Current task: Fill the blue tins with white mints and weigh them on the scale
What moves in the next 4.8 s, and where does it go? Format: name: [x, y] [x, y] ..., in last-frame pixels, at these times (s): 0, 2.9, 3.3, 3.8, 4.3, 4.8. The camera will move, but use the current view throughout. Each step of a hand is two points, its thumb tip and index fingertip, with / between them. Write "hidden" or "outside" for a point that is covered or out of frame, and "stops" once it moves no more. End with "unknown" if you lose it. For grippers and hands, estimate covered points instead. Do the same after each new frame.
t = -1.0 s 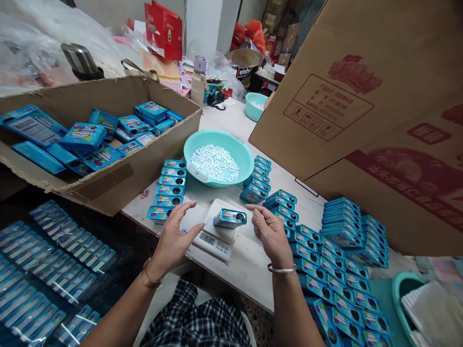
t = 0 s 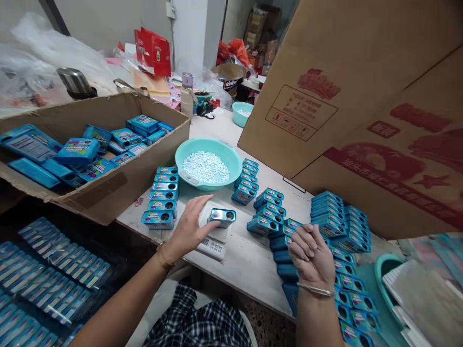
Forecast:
blue mint tin: hidden [351, 218] [253, 258] [251, 256] [225, 227] [218, 214]
blue mint tin: hidden [357, 211] [260, 249] [252, 241] stops
blue mint tin: hidden [348, 195] [256, 230] [247, 227] stops
handful of white mints: hidden hidden hidden hidden [324, 281] [273, 229]
left hand: [217, 220]/[214, 197] [359, 225]/[371, 205] [258, 260]/[268, 242] [244, 261]/[266, 255] [226, 238]/[236, 222] [186, 220]/[172, 202]

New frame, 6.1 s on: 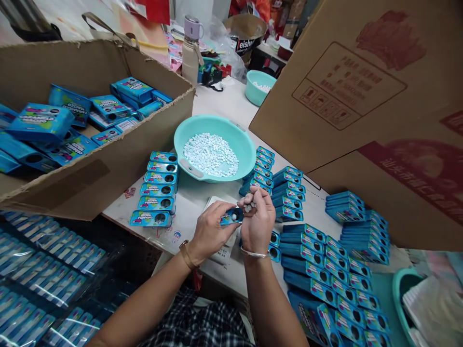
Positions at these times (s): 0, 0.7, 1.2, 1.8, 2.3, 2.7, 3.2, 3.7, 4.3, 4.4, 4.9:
handful of white mints: hidden hidden hidden hidden [227, 150] [238, 152] [265, 174] [267, 213] [283, 229] [280, 228] [277, 229]
left hand: [238, 223]/[238, 208] [238, 223]/[238, 209] [202, 233]/[186, 202] [170, 257]/[162, 238] [206, 228]/[211, 213] [222, 219]/[224, 213] [231, 218]/[229, 224] [279, 215]/[284, 208] [223, 235]/[209, 202] [227, 234]/[215, 202] [236, 228]/[234, 214]
right hand: [260, 190]/[254, 190] [256, 196]/[250, 194] [270, 171]/[261, 172] [200, 176]/[203, 169] [222, 142]/[221, 147] [237, 139]/[237, 142] [269, 158]/[271, 162] [272, 202]/[276, 204] [292, 215]/[293, 216] [288, 215]/[288, 215] [283, 217]/[285, 215]

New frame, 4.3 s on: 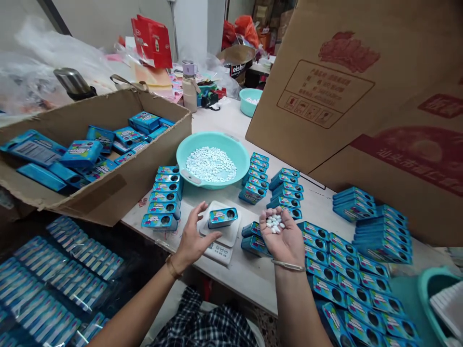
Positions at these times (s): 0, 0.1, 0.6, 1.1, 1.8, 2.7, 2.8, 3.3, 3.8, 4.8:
blue mint tin: [222, 218] [222, 218] [225, 218] [251, 213] [237, 216] [219, 221] [219, 221] [233, 221] [294, 217] [281, 222]
blue mint tin: [255, 246] [255, 246] [255, 246] [255, 246] [255, 246] [255, 246] [255, 246] [255, 246] [255, 246] [231, 219]
handful of white mints: [275, 224] [271, 223] [268, 223] [262, 222] [269, 222] [307, 222] [321, 228] hidden hidden hidden
left hand: [219, 231]/[205, 203] [223, 231]/[211, 203] [229, 224]/[227, 211] [251, 220]/[256, 211] [240, 223]/[235, 207] [162, 234]/[158, 213] [173, 232]/[170, 210] [237, 225]/[241, 214] [298, 224]/[309, 215] [231, 228]/[240, 215]
right hand: [282, 210]/[282, 210] [278, 211]/[277, 209] [273, 212]/[273, 210] [266, 209]/[268, 208] [272, 211]/[273, 207] [309, 209]/[311, 213] [322, 216]/[325, 220] [386, 255]/[396, 264] [452, 303]/outside [394, 265]/[409, 275]

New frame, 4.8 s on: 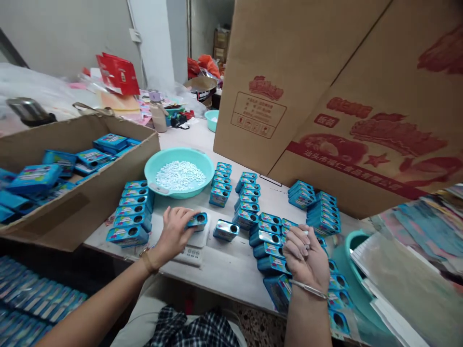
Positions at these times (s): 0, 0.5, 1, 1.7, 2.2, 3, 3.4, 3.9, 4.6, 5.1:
blue mint tin: [196, 221] [191, 220] [191, 220] [189, 220] [207, 219] [195, 225] [178, 218] stops
handful of white mints: hidden [251, 221] [215, 204] [222, 226] [220, 231] [285, 246] [280, 242] [278, 237] [248, 233] [214, 226]
left hand: [195, 227]/[202, 215] [139, 230]/[116, 211] [165, 238]/[148, 215] [186, 227]/[194, 212] [201, 223]/[215, 201] [198, 231]/[192, 218] [159, 220]/[137, 191] [152, 221]/[158, 193] [185, 218]/[181, 198] [209, 222]/[212, 225]
right hand: [306, 229]/[310, 232] [251, 206]/[251, 205] [218, 189]/[216, 192] [226, 213]/[225, 213] [223, 216]/[221, 214] [285, 229]/[287, 227] [279, 227]/[281, 223] [278, 224]/[280, 219] [245, 216]/[244, 213] [209, 209]/[208, 206]

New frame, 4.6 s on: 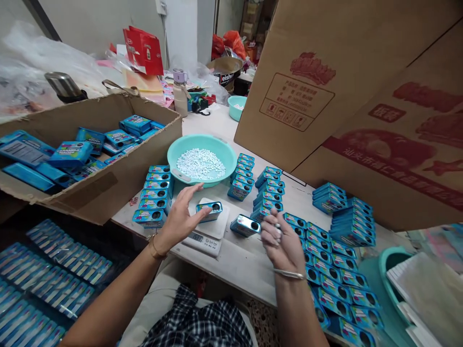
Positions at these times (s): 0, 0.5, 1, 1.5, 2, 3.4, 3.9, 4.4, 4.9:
blue mint tin: [209, 210] [209, 210] [209, 210] [222, 221] [280, 237] hidden hidden [265, 231] [265, 231]
blue mint tin: [245, 226] [245, 226] [245, 226] [245, 226] [245, 226] [245, 226] [245, 226] [225, 211] [224, 210]
handful of white mints: [278, 232] [239, 220] [262, 222] [324, 248] [363, 277] [261, 213] [251, 207] [236, 198] [233, 199]
left hand: [212, 208]/[209, 187] [238, 216]/[240, 219] [218, 194]/[220, 193] [223, 224]/[229, 215] [268, 235]/[287, 230] [172, 214]/[151, 187] [209, 220]/[198, 188] [228, 213]/[226, 202] [228, 213]/[226, 202]
right hand: [275, 214]/[275, 211] [235, 201]/[234, 198] [265, 211]/[267, 207] [328, 231]/[333, 231] [368, 260]/[375, 261] [263, 199]/[263, 196] [255, 193]/[254, 192] [246, 183]/[241, 187] [241, 183]/[237, 189]

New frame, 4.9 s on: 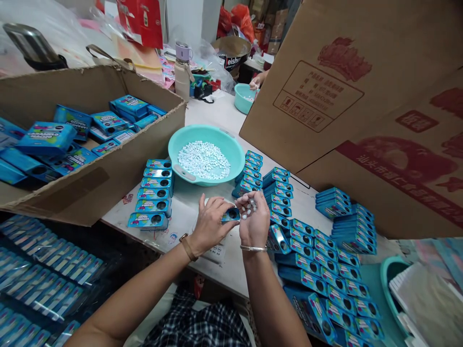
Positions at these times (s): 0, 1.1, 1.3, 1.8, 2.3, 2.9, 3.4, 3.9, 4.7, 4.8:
pinch of white mints: hidden hidden hidden hidden hidden hidden [166, 231] [151, 249] [219, 189] hidden
left hand: [238, 222]/[236, 208] [169, 225]/[165, 211] [160, 248]/[156, 234] [163, 251]/[160, 236] [210, 223]/[218, 209] [216, 209]/[222, 212] [167, 230]/[164, 226] [156, 249]/[154, 243] [223, 188]/[219, 185] [217, 162]/[211, 158]
right hand: [258, 191]/[252, 197] [260, 180]/[257, 183] [218, 161]/[218, 163] [196, 178]/[200, 178] [208, 164]/[208, 167] [225, 162]/[222, 165] [233, 212]/[229, 214] [271, 222]/[268, 220] [275, 238]/[270, 239] [272, 239]/[267, 241]

